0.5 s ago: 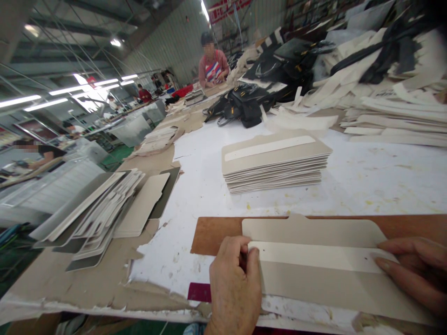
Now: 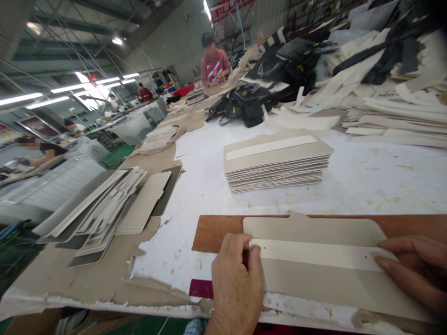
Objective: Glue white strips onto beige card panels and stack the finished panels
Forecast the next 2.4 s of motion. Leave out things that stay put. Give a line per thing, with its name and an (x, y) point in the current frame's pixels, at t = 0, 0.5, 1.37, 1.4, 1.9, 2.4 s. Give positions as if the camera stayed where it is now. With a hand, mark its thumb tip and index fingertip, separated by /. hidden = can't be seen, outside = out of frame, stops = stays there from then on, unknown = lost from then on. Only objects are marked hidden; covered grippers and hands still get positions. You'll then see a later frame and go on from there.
white strip: (318, 254) (315, 252) (307, 249) (307, 249) (309, 249) (302, 199)
beige card panel: (318, 261) (318, 261) (318, 261) (318, 261) (317, 260) (316, 207)
left hand: (246, 248)/(252, 246) (248, 257)/(268, 253) (298, 303)/(264, 251) (297, 303)/(264, 252) (243, 272)/(239, 244) (224, 228)/(218, 208)

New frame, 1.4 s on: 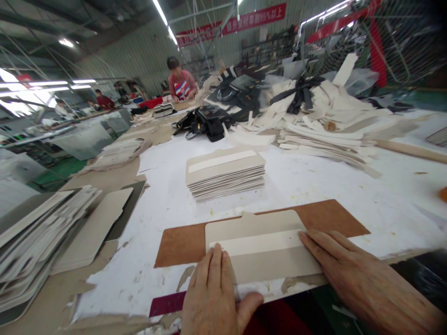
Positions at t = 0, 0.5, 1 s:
white strip: (257, 244) (258, 243) (242, 202)
beige card panel: (258, 247) (260, 250) (246, 207)
left hand: (251, 294)/(224, 254) (207, 280)/(203, 252) (181, 237)/(177, 220)
right hand: (331, 261)/(304, 243) (308, 247)/(301, 230) (292, 184)/(292, 175)

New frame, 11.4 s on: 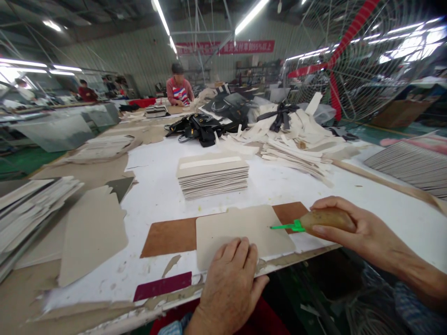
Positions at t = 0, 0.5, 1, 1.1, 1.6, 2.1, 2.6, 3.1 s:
glue bottle with green nozzle: (325, 221) (316, 214) (303, 209) (303, 208) (306, 210) (295, 209) (256, 217) (246, 220)
left hand: (266, 278)/(257, 248) (267, 278)/(257, 249) (266, 277)/(257, 249) (266, 277)/(257, 249) (267, 277)/(257, 249) (271, 279)/(256, 253) (273, 281)/(254, 262) (272, 277)/(255, 264)
right hand: (310, 224)/(314, 212) (299, 214)/(305, 209) (291, 210)/(294, 205) (293, 209)/(296, 204) (292, 213)/(297, 208) (280, 203)/(285, 200) (243, 217)/(250, 210) (235, 224)/(239, 216)

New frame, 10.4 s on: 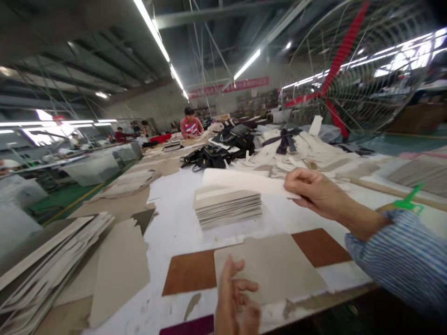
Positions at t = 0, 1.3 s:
white strip: (244, 181) (261, 269)
right hand: (281, 185)/(288, 188) (295, 257)/(302, 261)

